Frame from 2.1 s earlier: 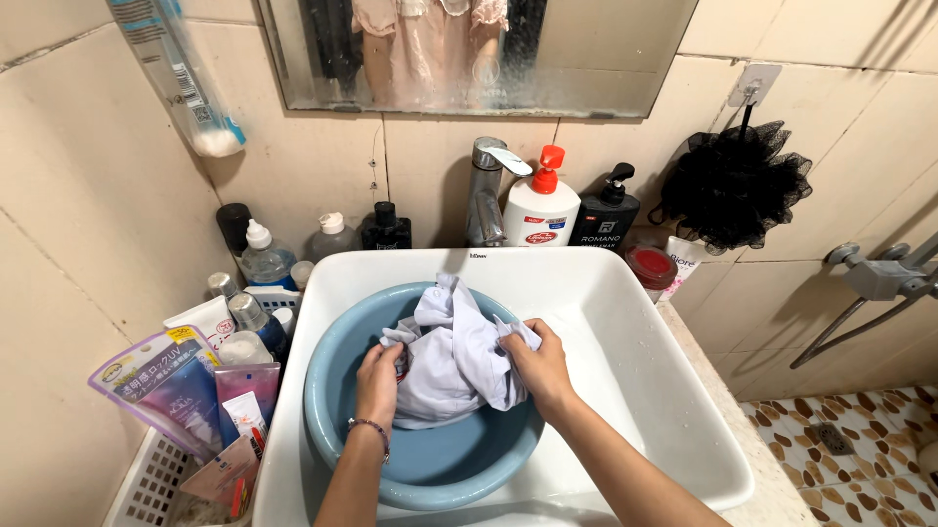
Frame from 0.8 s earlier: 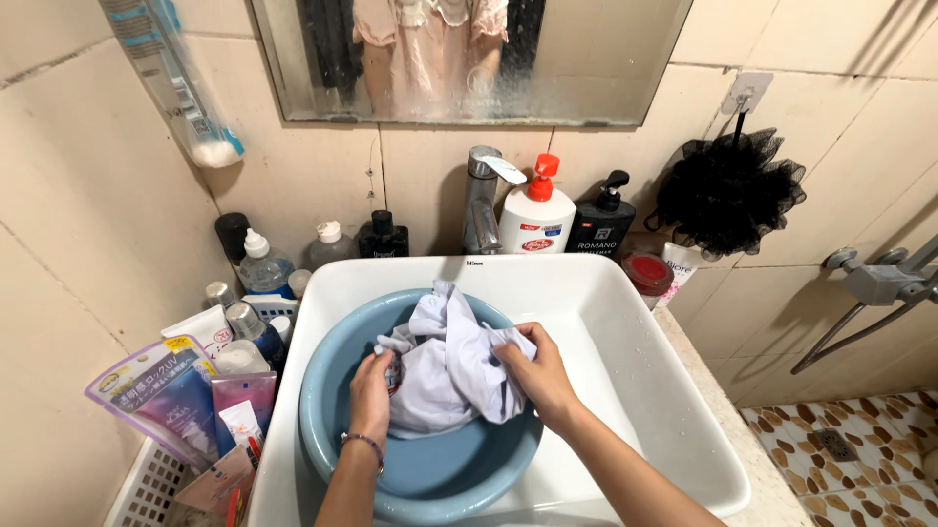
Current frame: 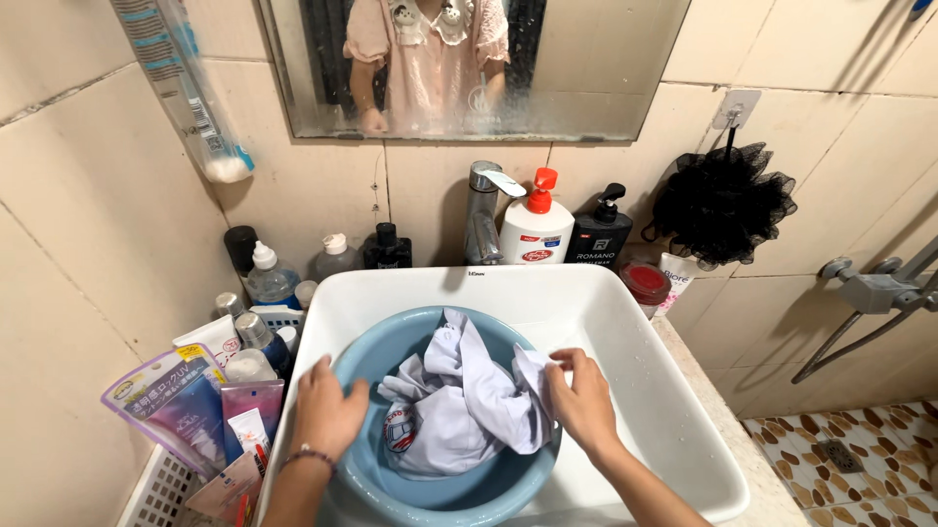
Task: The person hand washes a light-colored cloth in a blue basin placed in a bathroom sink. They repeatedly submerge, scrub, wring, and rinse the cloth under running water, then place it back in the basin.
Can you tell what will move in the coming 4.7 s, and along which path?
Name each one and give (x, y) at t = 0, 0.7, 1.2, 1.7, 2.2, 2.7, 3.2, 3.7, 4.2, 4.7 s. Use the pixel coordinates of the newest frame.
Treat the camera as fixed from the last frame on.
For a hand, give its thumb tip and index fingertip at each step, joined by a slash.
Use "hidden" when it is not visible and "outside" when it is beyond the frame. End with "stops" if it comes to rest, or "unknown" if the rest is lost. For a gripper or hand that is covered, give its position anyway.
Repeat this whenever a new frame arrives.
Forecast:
light lavender cloth with a round logo: (465, 403) (520, 343) (605, 352) (589, 366) (593, 369) (591, 377) stops
round blue plastic basin: (444, 419) (514, 367) (608, 365) (584, 379) (588, 380) (584, 389) (584, 393) stops
left hand: (360, 378)/(322, 356) (400, 329)/(390, 332) (475, 331)/(478, 343) (452, 347)/(465, 347) (478, 418)/(480, 409) (475, 420)/(473, 410) (477, 417)/(475, 409) (465, 408)/(469, 406) stops
right hand: (554, 363)/(555, 360) (614, 320)/(610, 336) (695, 318)/(691, 335) (673, 335)/(661, 354) (673, 342)/(662, 363) stops

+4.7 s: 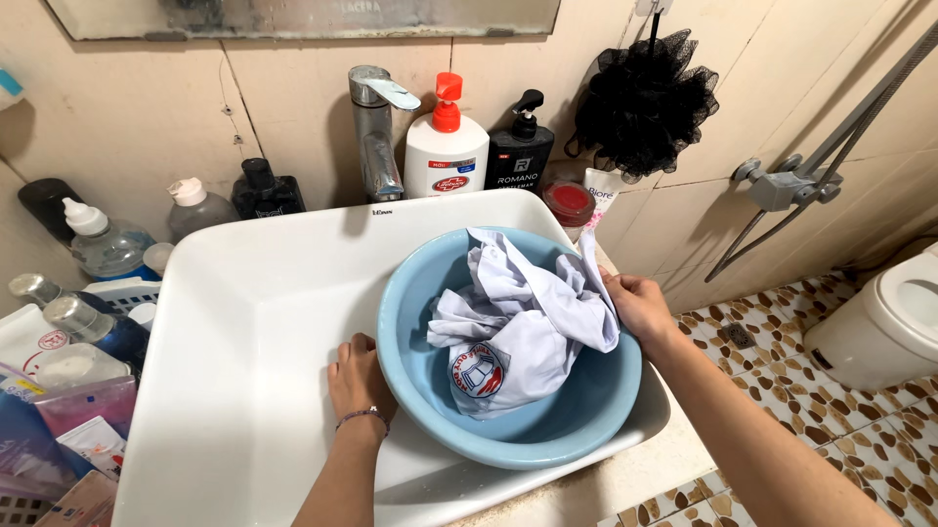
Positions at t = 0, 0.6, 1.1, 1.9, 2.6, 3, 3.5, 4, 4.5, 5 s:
light lavender cloth with a round logo: (523, 322) (521, 320) (522, 323) (521, 325) (521, 328) (520, 326) (522, 326) (521, 325) (517, 327) (502, 337)
round blue plastic basin: (510, 347) (508, 348) (510, 350) (508, 352) (508, 355) (506, 347) (508, 348) (508, 354) (503, 356) (487, 357)
left hand: (387, 375)/(394, 365) (387, 375)/(393, 365) (388, 374)/(395, 364) (386, 373)/(392, 362) (388, 373)/(394, 361) (389, 372)/(393, 364) (389, 368)/(392, 359) (388, 368)/(394, 350) (376, 330)/(372, 325) (467, 317)/(448, 282)
right hand: (606, 275)/(597, 295) (603, 272)/(593, 292) (603, 268)/(594, 294) (600, 269)/(592, 295) (601, 270)/(593, 296) (600, 268)/(593, 293) (600, 266)/(592, 293) (600, 269)/(594, 294) (593, 273)/(594, 293) (578, 292)/(594, 305)

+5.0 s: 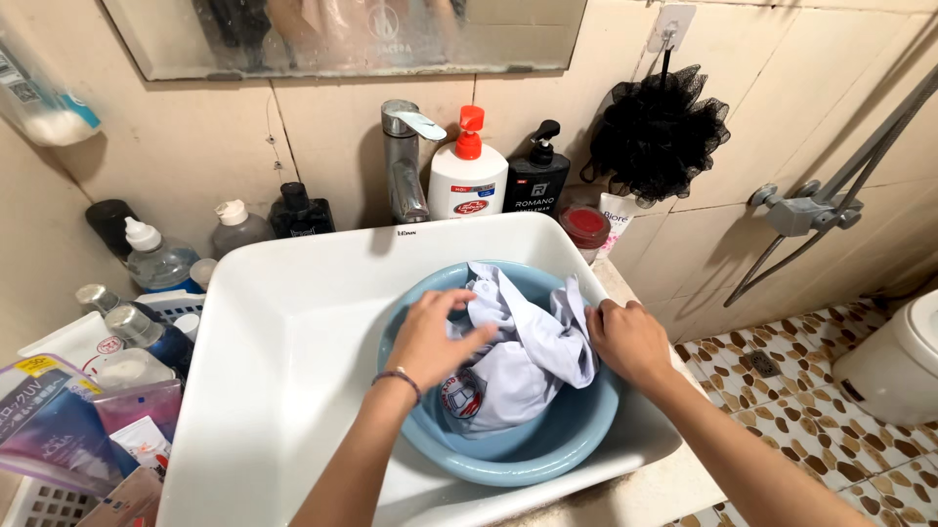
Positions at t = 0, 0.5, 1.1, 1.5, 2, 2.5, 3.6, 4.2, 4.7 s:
light lavender cloth with a round logo: (516, 351) (489, 352) (433, 329) (440, 322) (443, 311) (444, 309) (425, 320) stops
round blue plastic basin: (501, 373) (480, 374) (438, 359) stops
left hand: (483, 330)/(465, 297) (379, 355)/(362, 364) (357, 328)/(320, 289) (458, 370)/(423, 279) (451, 332)/(418, 275) (449, 335)/(418, 272) (435, 338)/(413, 277) stops
right hand: (590, 310)/(606, 323) (569, 311)/(584, 323) (502, 240)/(509, 227) (438, 181)/(449, 127) (447, 149)/(416, 123) (435, 129)/(409, 107) (434, 282)/(432, 270) stops

